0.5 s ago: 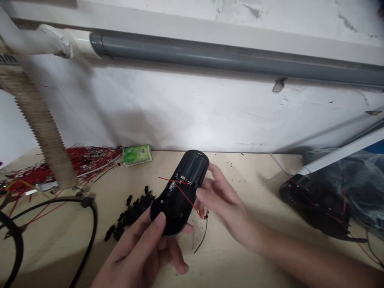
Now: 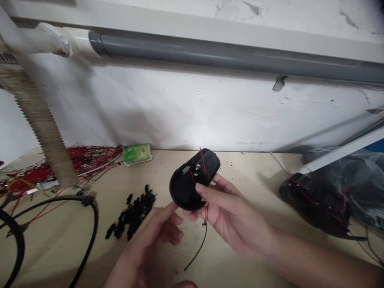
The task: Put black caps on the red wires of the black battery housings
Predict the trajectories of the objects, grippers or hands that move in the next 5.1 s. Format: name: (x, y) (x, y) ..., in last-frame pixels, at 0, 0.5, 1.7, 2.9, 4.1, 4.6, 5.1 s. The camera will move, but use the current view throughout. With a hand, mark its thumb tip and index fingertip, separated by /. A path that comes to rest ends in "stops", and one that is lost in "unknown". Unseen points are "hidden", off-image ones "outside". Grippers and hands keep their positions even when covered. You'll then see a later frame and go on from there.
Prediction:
black battery housing with red wires: (194, 178) (193, 185) (194, 189) (187, 190) (186, 203) (188, 210) (197, 209)
right hand: (195, 189)/(193, 180) (191, 198)/(188, 193) (189, 198)/(192, 187) (190, 201)/(188, 181) (184, 210)/(184, 184) (187, 217)/(179, 188) (182, 218)/(185, 189)

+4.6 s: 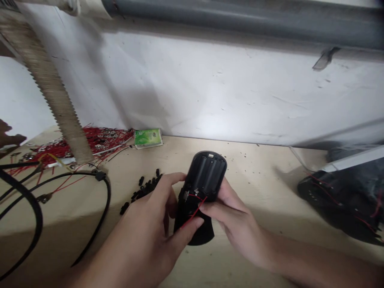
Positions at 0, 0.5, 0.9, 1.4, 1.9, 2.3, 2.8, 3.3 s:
black battery housing with red wires: (199, 196) (210, 196) (210, 200) (210, 197) (208, 197) (208, 201) (207, 203) (196, 218)
left hand: (194, 215)/(188, 182) (196, 198)/(197, 180) (199, 199)/(205, 182) (200, 196)/(208, 187) (204, 206)/(211, 201) (204, 206)/(208, 195) (197, 196)/(208, 188) (184, 226)/(187, 187)
right hand: (199, 203)/(192, 173) (196, 203)/(197, 175) (197, 205)/(196, 173) (194, 196)/(202, 175) (195, 198)/(200, 169) (197, 207)/(195, 171) (197, 206)/(202, 162) (187, 222)/(195, 162)

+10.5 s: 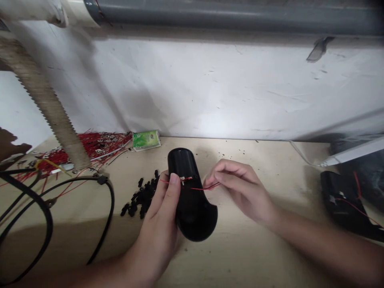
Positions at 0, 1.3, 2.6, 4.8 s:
black battery housing with red wires: (190, 193) (207, 166) (214, 165) (222, 173)
left hand: (181, 175)/(185, 176) (199, 193)/(209, 198) (196, 193)/(203, 193) (177, 213)/(190, 225)
right hand: (213, 175)/(211, 186) (206, 175)/(209, 164) (210, 171)/(217, 161) (212, 171)/(219, 158)

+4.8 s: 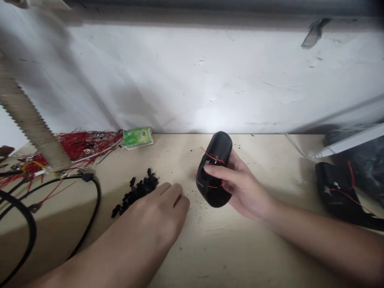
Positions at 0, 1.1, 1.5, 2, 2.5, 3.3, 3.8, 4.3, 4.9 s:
black battery housing with red wires: (215, 169) (214, 175) (215, 175) (216, 175) (214, 177) (207, 183) (208, 183) (209, 183) (212, 186)
small black cap: hidden (183, 172) (188, 175) (186, 178) (187, 176) (190, 182) (190, 182) (190, 181) (195, 184)
left hand: (170, 212)/(184, 223) (192, 176)/(189, 167) (196, 180)/(193, 173) (195, 183)/(195, 173) (194, 181)/(189, 169) (195, 184)/(188, 168) (194, 184)/(186, 172) (193, 180)/(190, 171) (198, 187)/(198, 178)
right hand: (204, 167)/(212, 154) (200, 178)/(204, 154) (200, 177)/(206, 157) (202, 178)/(206, 157) (201, 180)/(205, 156) (192, 189)/(200, 161) (191, 187)/(201, 163) (193, 184)/(206, 163) (200, 190)/(208, 154)

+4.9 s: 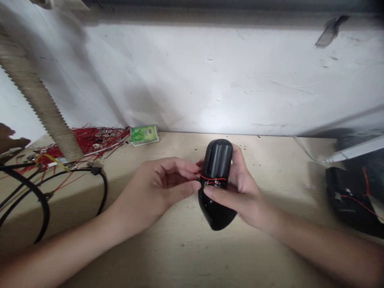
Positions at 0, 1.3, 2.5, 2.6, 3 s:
black battery housing with red wires: (217, 184) (212, 205) (211, 208) stops
left hand: (203, 185)/(202, 176) (223, 228)/(221, 198) (224, 244)/(216, 192) (225, 245)/(216, 194) (227, 246)/(219, 195)
right hand: (205, 188)/(214, 153) (216, 231)/(187, 164) (210, 256)/(186, 177) (212, 255)/(186, 178) (213, 252)/(191, 180)

